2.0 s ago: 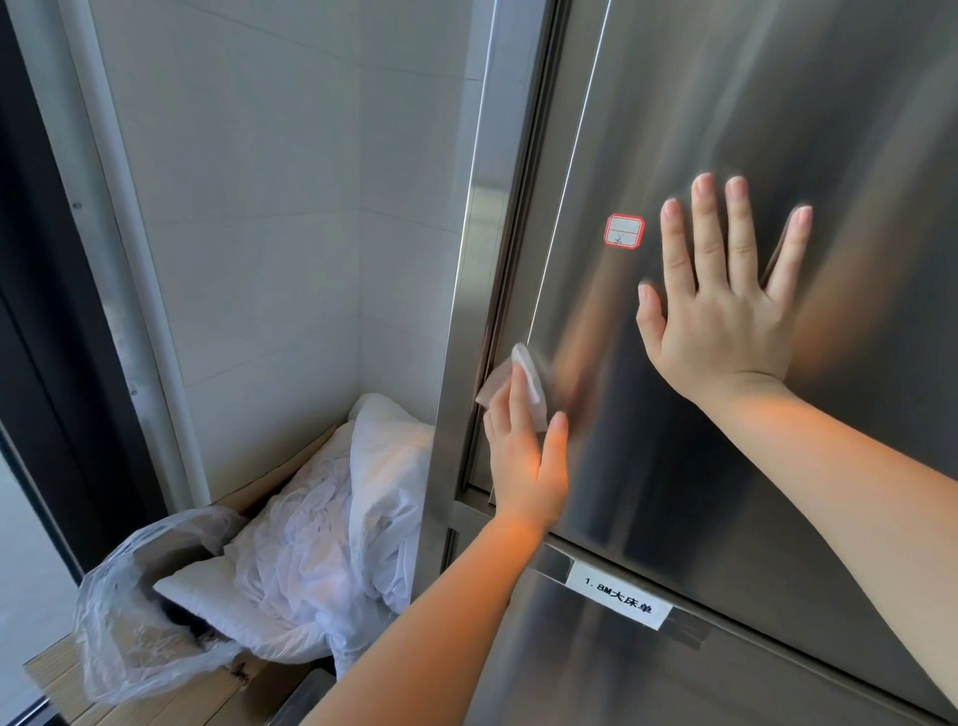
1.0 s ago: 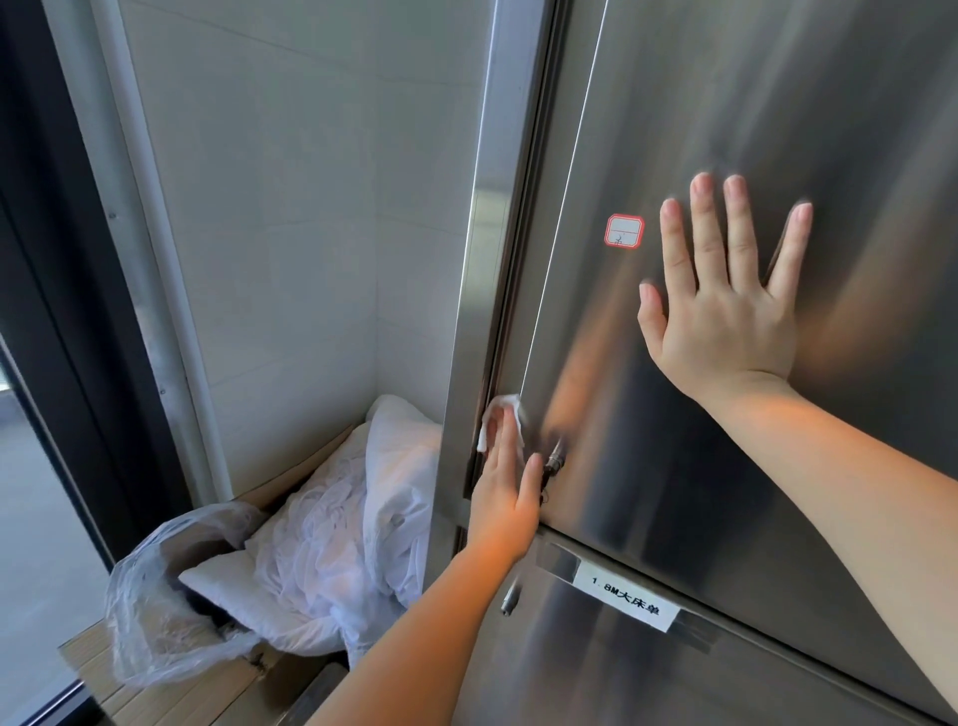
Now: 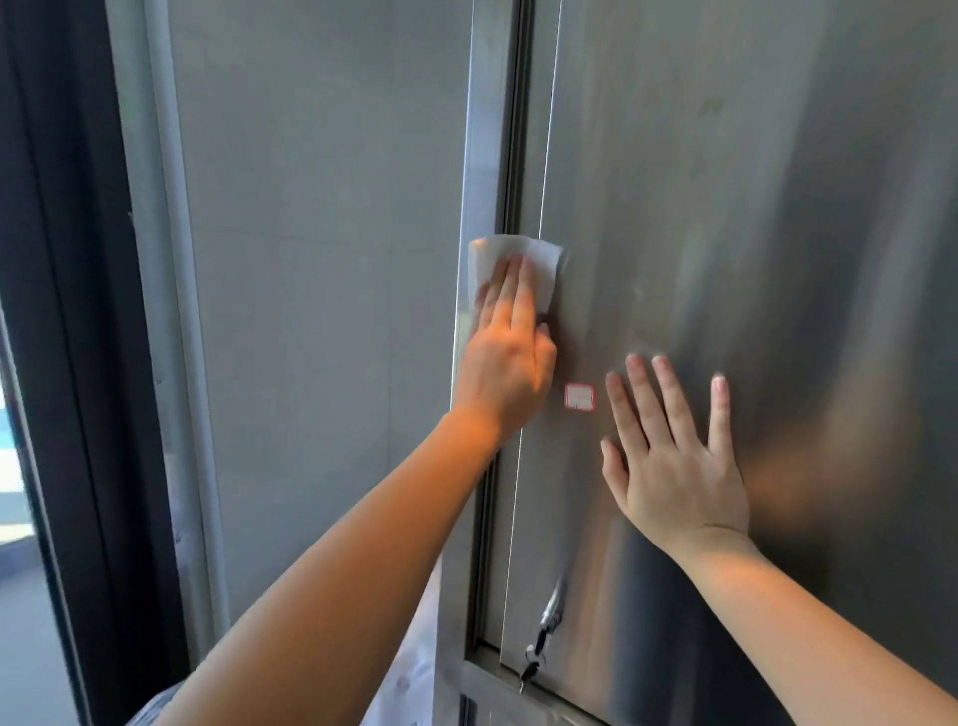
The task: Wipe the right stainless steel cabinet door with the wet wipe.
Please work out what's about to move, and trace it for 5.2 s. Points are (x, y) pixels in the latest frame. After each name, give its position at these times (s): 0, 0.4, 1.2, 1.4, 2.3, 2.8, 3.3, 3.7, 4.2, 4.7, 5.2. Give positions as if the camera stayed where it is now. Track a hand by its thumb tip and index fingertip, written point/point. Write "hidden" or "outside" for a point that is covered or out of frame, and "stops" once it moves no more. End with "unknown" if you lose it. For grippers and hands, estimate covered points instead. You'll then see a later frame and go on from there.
white wet wipe: (515, 269) (495, 132) (518, 15) (512, 62) (484, 363) (477, 494) (471, 618) (475, 493) (467, 596) (473, 481) (450, 631)
left hand: (533, 323)/(516, 266) (514, 211)/(521, 152) (512, 100)/(500, 58) (513, 147)/(501, 106) (470, 432)/(493, 384) (460, 562)/(481, 514) (441, 690)/(470, 638) (468, 561)/(481, 524) (456, 634)/(480, 618) (468, 517)/(479, 507) (449, 677)/(462, 655)
right hand: (615, 431)/(623, 367) (618, 431)/(628, 367) (620, 434)/(629, 370) (617, 433)/(626, 370) (616, 434)/(626, 370) (615, 436)/(621, 371) (615, 437)/(620, 371) (614, 439)/(619, 373) (615, 436)/(621, 371) (612, 451)/(617, 382) (598, 720)/(591, 653)

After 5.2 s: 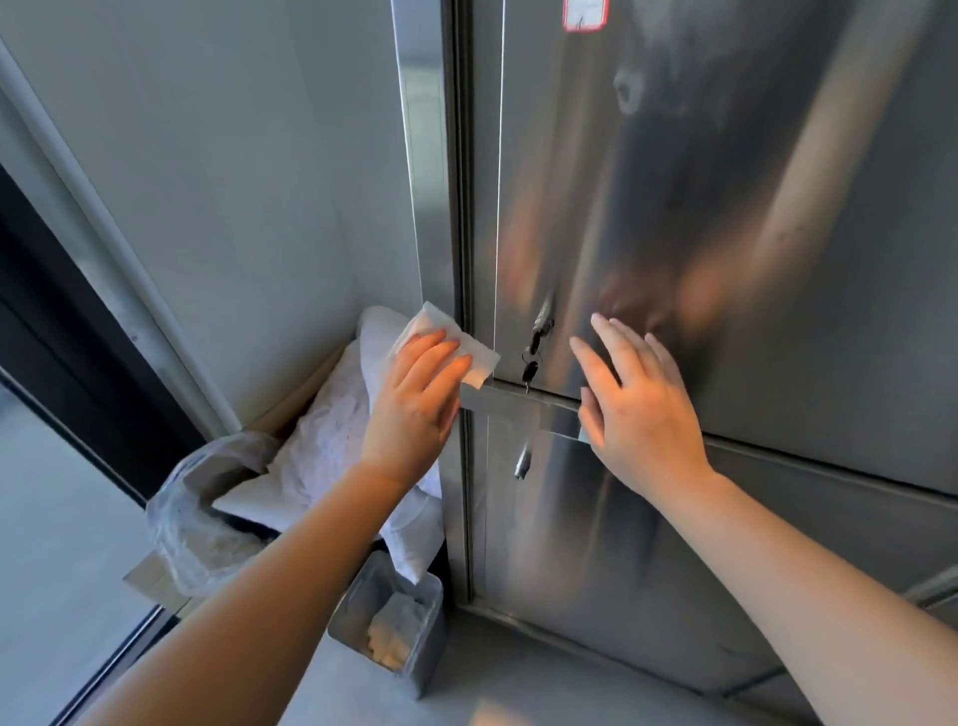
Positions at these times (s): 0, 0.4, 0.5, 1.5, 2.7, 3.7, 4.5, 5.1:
white wet wipe: (442, 344) (445, 472) (447, 483) (472, 428) (484, 427) (489, 464) (483, 503) (483, 533)
left hand: (447, 382)/(457, 363) (459, 504)/(460, 482) (461, 515)/(462, 495) (479, 447)/(479, 429) (506, 447)/(489, 416) (504, 488)/(490, 449) (513, 529)/(488, 480) (520, 555)/(484, 514)
right hand: (593, 389)/(586, 339) (590, 505)/(580, 463) (586, 520)/(576, 480) (546, 476)/(557, 450) (546, 476)/(557, 449) (542, 478)/(552, 453) (543, 481)/(552, 458) (530, 532)/(521, 506)

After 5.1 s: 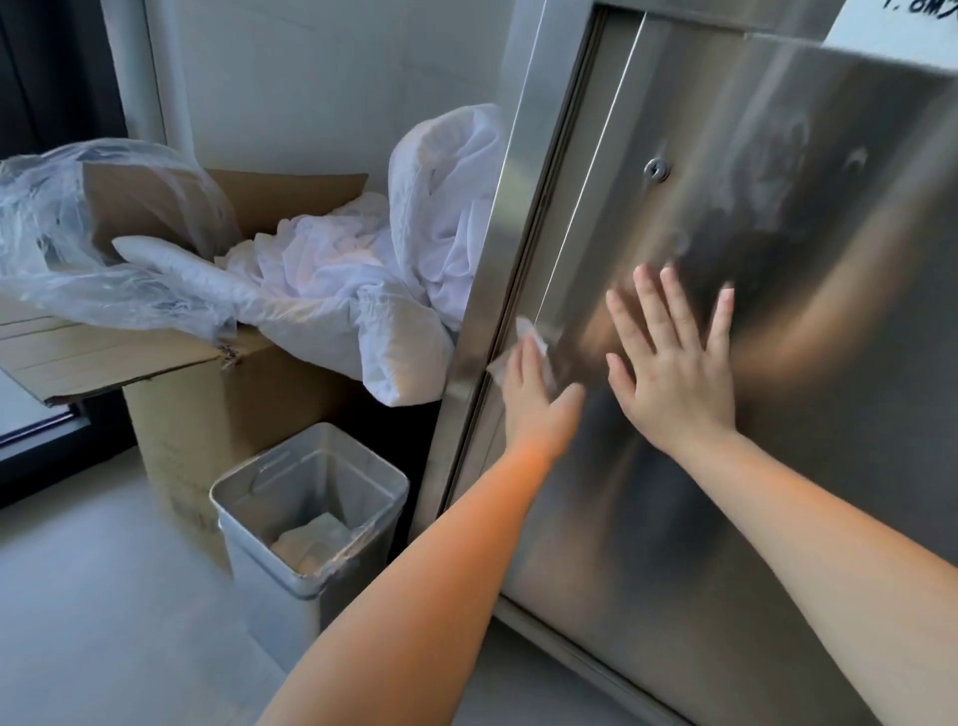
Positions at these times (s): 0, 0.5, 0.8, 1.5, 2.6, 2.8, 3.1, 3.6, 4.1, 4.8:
white wet wipe: (522, 355) (481, 473) (503, 427) (488, 466) (536, 332) (541, 314) (569, 235) (594, 156) (537, 300) (477, 469)
left hand: (580, 392)/(529, 334) (537, 481)/(482, 447) (543, 451)/(500, 407) (525, 484)/(486, 444) (561, 388)/(534, 318) (573, 376)/(545, 309) (598, 290)/(567, 230) (619, 214)/(593, 144) (552, 344)/(542, 288) (515, 514)/(478, 451)

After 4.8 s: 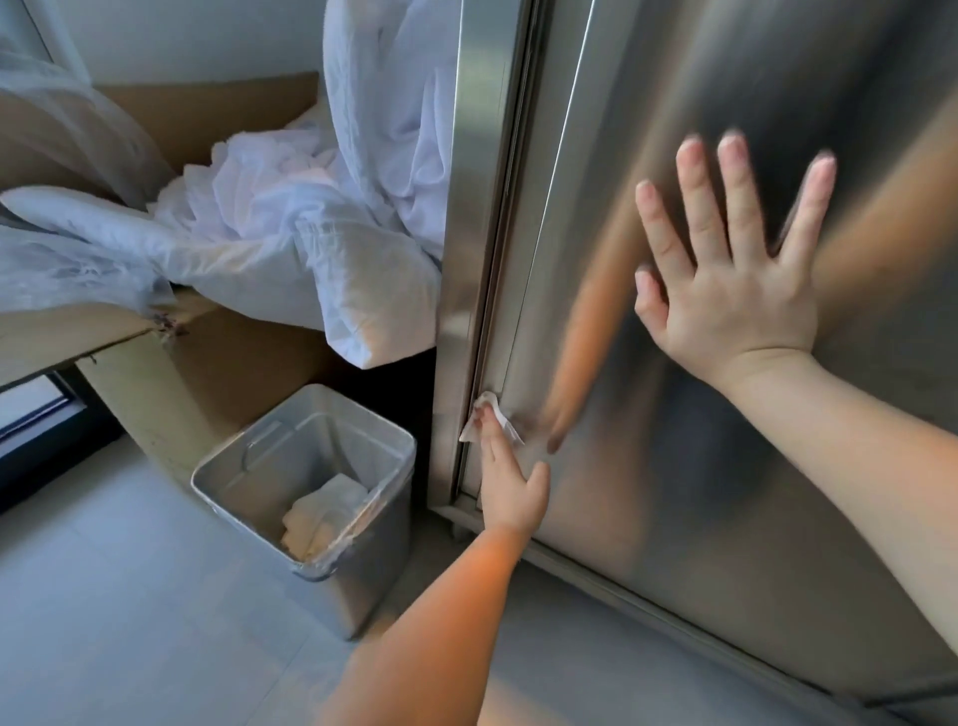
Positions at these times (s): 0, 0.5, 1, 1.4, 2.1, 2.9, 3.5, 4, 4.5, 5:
white wet wipe: (489, 421) (479, 474) (523, 285) (565, 102) outside outside (472, 351) (455, 466) (504, 167) (464, 395)
left hand: (538, 467)/(488, 400) (520, 481)/(472, 459) (565, 346)/(520, 258) (544, 174)/(554, 74) outside (513, 83)/outside (470, 420)/(482, 348) (471, 506)/(465, 455) (522, 256)/(519, 176) (480, 454)/(474, 399)

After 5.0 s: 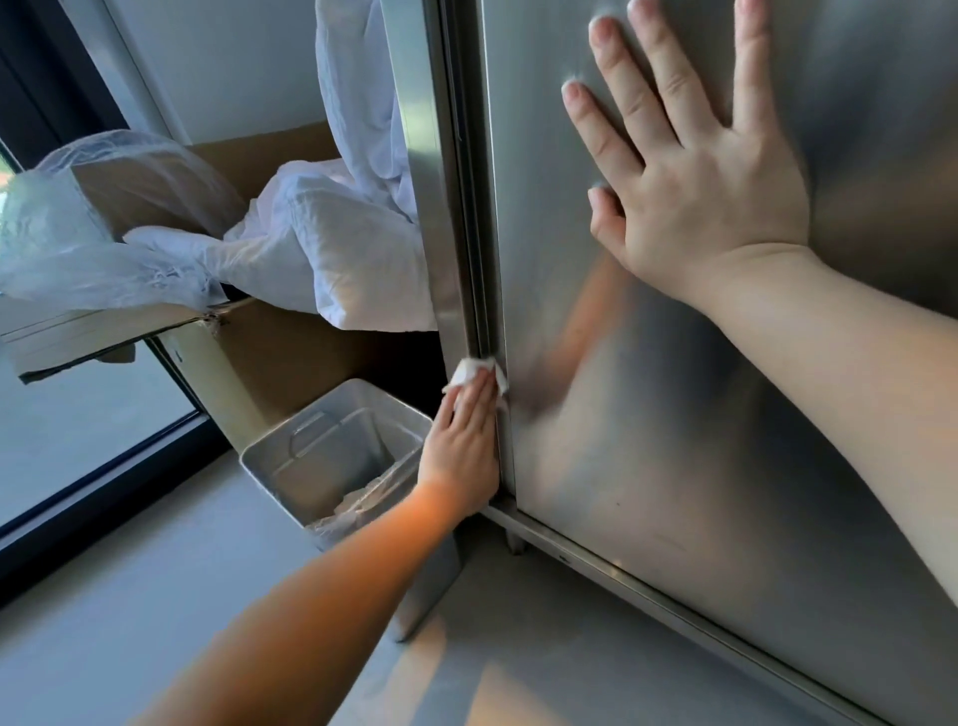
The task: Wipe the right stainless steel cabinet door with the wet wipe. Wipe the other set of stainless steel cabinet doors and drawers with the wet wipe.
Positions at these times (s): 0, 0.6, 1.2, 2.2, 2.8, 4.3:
white wet wipe: (476, 379) (471, 327) (483, 459) outside hidden hidden
left hand: (493, 439)/(488, 384) (495, 391)/(486, 330) (490, 509)/(497, 454) outside unknown
right hand: (597, 172)/(576, 65) (590, 425)/(578, 357) (597, 439)/(589, 371) outside unknown

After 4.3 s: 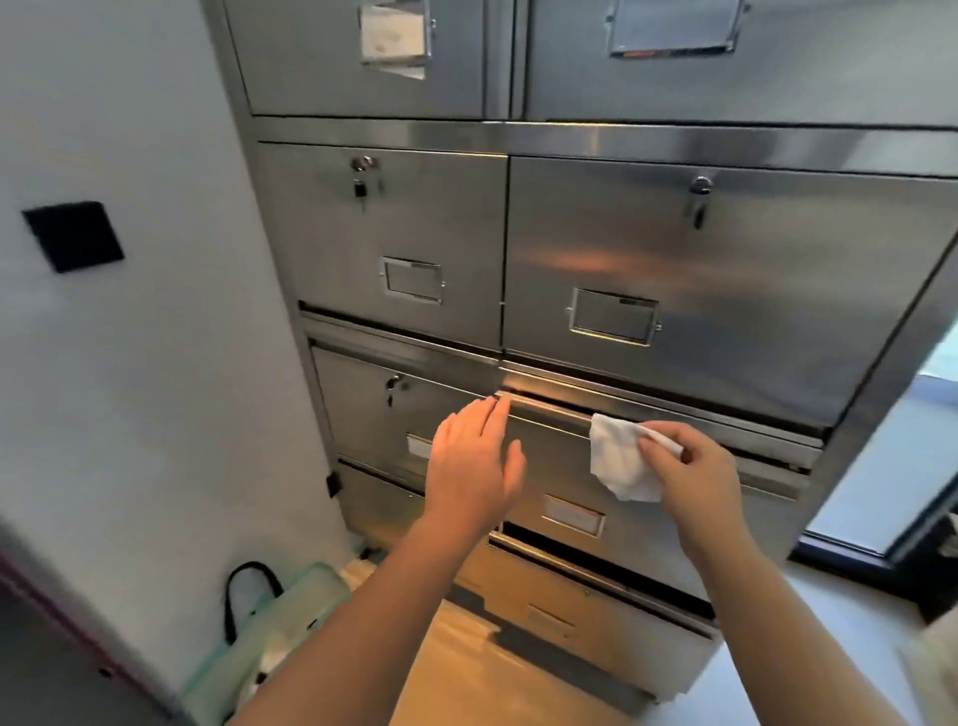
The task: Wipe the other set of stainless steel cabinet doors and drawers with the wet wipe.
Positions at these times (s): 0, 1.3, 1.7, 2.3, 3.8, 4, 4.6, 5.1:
white wet wipe: (629, 457) (502, 219) (525, 38) (506, 15) outside outside outside (476, 20)
left hand: (517, 438)/(504, 395) (452, 209)/(450, 175) (446, 79)/(442, 34) (461, 9)/outside (468, 6)/outside (468, 8)/outside (451, 26)/outside (451, 30)/outside
right hand: (640, 434)/(635, 428) (518, 199)/(515, 191) (542, 18)/(539, 6) (495, 66)/(496, 11) outside outside outside (468, 47)/outside

